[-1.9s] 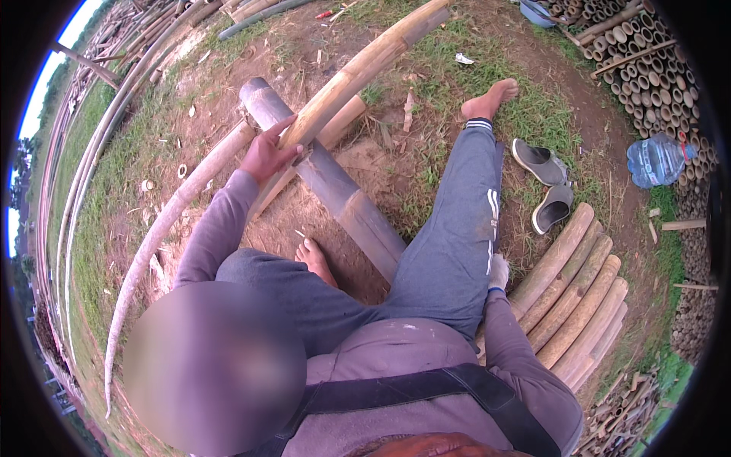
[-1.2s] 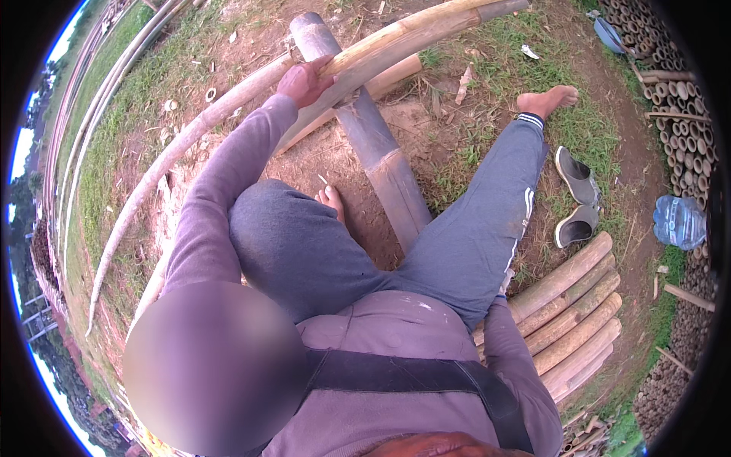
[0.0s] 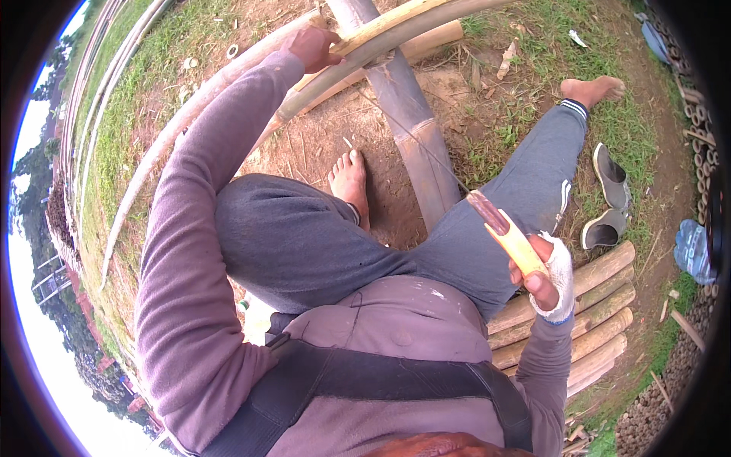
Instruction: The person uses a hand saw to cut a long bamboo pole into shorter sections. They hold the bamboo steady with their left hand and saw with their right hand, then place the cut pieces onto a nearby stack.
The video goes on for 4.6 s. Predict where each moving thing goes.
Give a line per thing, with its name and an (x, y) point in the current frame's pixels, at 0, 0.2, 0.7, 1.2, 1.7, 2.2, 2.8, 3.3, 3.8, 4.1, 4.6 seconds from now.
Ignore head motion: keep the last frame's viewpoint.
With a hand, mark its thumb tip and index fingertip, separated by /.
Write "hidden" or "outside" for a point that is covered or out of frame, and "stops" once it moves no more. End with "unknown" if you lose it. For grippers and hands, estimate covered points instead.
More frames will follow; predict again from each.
hand saw with orange handle: (471, 197) (390, 175) (327, 154) (315, 157) (312, 147) (317, 142) (305, 116) (303, 114) (347, 151) (422, 101) outside
long bamboo pole: (308, 94) (325, 80) (227, 162) (226, 157) (315, 86) (318, 83) (320, 88) (323, 83) (337, 55) (337, 55) (289, 117)
thin flat bamboo measuring strip: (388, 21) (423, 10) outside outside outside (431, 10) (400, 25) (407, 18) (511, 28) (514, 48) (514, 48)
left hand: (343, 62)/(337, 41) (344, 61)/(333, 44) (358, 67)/(349, 52) (361, 61)/(352, 50) (350, 62)/(336, 45) (343, 61)/(334, 47) (344, 60)/(335, 45) (343, 63)/(332, 48) (478, 67)/(450, 38) (336, 12)/outside (250, 173)/(231, 137)
right hand: (525, 278)/(515, 265) (448, 256)/(461, 241) (357, 205)/(354, 189) (347, 211)/(343, 193) (328, 210)/(341, 193) (325, 208)/(339, 201) (315, 177)/(329, 158) (307, 172)/(325, 170) (375, 229)/(404, 231) (415, 188)/(425, 170) (447, 33)/(472, 31)

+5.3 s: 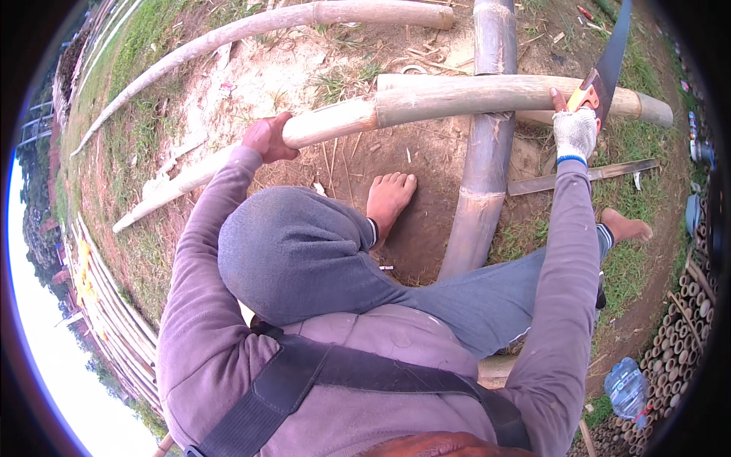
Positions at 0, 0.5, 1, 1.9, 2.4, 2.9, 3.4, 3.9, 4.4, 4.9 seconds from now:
hand saw with orange handle: (603, 74) (557, 140) (467, 158) (467, 143) (462, 161) (461, 152) (468, 131) (450, 102) (448, 88) (472, 125)
long bamboo pole: (348, 115) (363, 106) (348, 102) (362, 105) (363, 101) (358, 104) (368, 102) (357, 102) (359, 106) (375, 102)
left hand: (293, 154)/(290, 123) (329, 135)/(324, 95) (323, 138)/(315, 95) (324, 141)/(311, 105) (315, 138)/(311, 108) (313, 132)/(313, 109) (322, 131)/(322, 104) (315, 137)/(314, 109) (319, 136)/(316, 111) (328, 129)/(328, 104)
right hand: (549, 88)/(574, 109) (516, 222)/(532, 214) (475, 226)/(489, 223) (480, 221)/(489, 212) (471, 237)/(492, 212) (479, 239)/(500, 215) (482, 205)/(501, 182) (472, 162)/(492, 139) (463, 137)/(482, 124) (487, 189)/(500, 194)

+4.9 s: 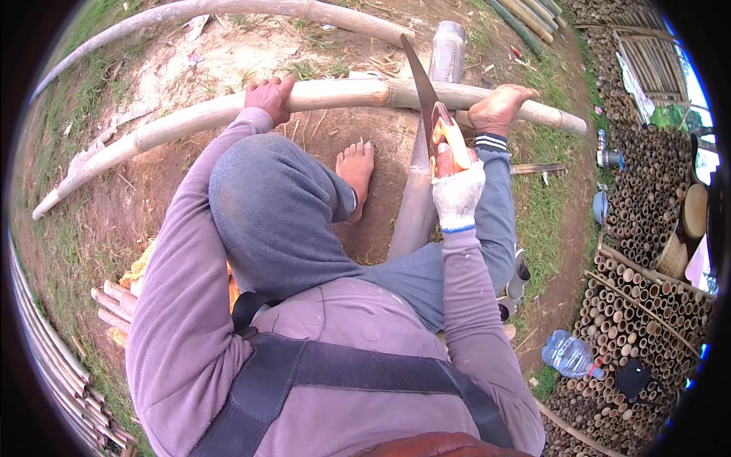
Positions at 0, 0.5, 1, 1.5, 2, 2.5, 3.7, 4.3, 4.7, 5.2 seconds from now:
hand saw with orange handle: (429, 103) (416, 76) (415, 78) (418, 88) (421, 121) (423, 161) (424, 163) (414, 129) (433, 163) (404, 116)
long bamboo pole: (326, 94) (317, 93) (319, 92) (316, 94) (318, 97) (301, 97) (311, 101) (306, 97) (323, 96) (293, 93)
left hand: (282, 111)/(287, 88) (274, 112)/(279, 89) (273, 115)/(278, 89) (274, 117)/(280, 90) (265, 120)/(267, 94) (265, 123)/(267, 96) (263, 123)/(266, 97) (263, 120)/(266, 95) (280, 110)/(284, 89) (252, 117)/(255, 89)
right hand: (440, 148)/(448, 154) (432, 108)/(437, 117) (427, 108)/(435, 114) (430, 140)/(436, 146) (430, 178)/(435, 183) (437, 224)/(441, 230) (432, 224)/(436, 229) (430, 193)/(435, 200) (440, 233)/(445, 240) (419, 176)/(426, 182)

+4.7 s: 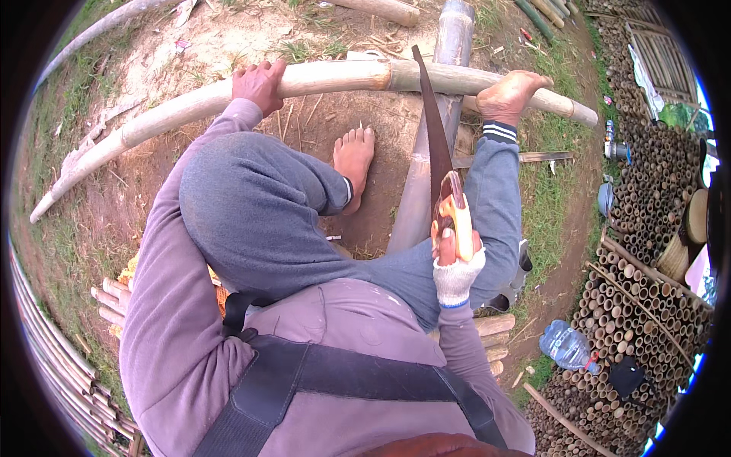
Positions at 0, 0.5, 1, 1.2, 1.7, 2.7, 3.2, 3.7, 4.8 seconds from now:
hand saw with orange handle: (440, 154) (409, 102) (421, 74) (434, 166) (422, 124) (418, 73) (417, 73) (413, 104) (427, 113)
long bamboo pole: (320, 78) (287, 76) (310, 74) (306, 75) (302, 76) (309, 73) (311, 75) (303, 78) (286, 78)
left hand: (274, 94)/(278, 71) (244, 102)/(245, 73) (264, 97)/(268, 70) (258, 103)/(262, 76) (254, 101)/(258, 75) (263, 99)/(267, 70) (267, 100)/(271, 71) (258, 105)/(264, 75) (262, 99)/(259, 72)
right hand: (445, 230)/(450, 237) (425, 168)/(432, 174) (431, 118)/(440, 124) (444, 240)/(447, 246) (437, 194)/(443, 198) (426, 113)/(435, 118) (424, 111)/(434, 117) (427, 159)/(435, 164) (437, 157)/(444, 157)

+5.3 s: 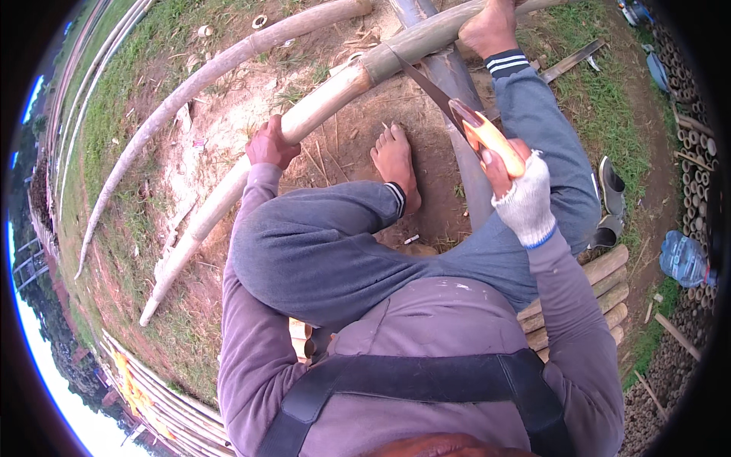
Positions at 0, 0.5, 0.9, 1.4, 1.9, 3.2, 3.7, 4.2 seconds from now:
hand saw with orange handle: (448, 105) (465, 134) (449, 108) (436, 88) (441, 87) (452, 118) (468, 130) (462, 104)
right hand: (483, 154)/(488, 149) (496, 193)/(503, 188) (474, 158)/(484, 157) (460, 127)/(472, 129) (456, 124)/(473, 128) (476, 177)/(488, 174) (496, 194)/(505, 192) (490, 153)/(496, 151)

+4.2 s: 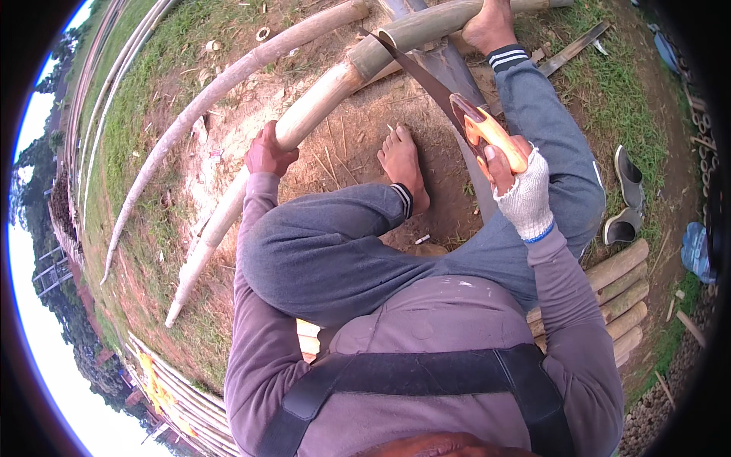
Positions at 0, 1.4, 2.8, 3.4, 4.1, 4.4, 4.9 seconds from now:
hand saw with orange handle: (445, 101) (641, 155) (605, 239) stops
long bamboo pole: (297, 121) (314, 168) (375, 161) (375, 161) (375, 161) (375, 161) (269, 219)
short bamboo section: (457, 16) (457, 16) (613, 206) (557, 428) (567, 410) (581, 413) hidden
left hand: (295, 150)/(276, 125) (338, 140)/(319, 109) (539, 177)/(527, 147) (387, 48)/(379, 30) (376, 54)/(369, 42) (276, 56)/(282, 37) (386, 166)/(383, 153)
right hand: (482, 148)/(490, 145) (628, 182)/(628, 185) (656, 181)/(640, 172) (524, 423)/(524, 434) (561, 402)/(560, 409) (601, 270)/(614, 267) (525, 197)/(536, 181)

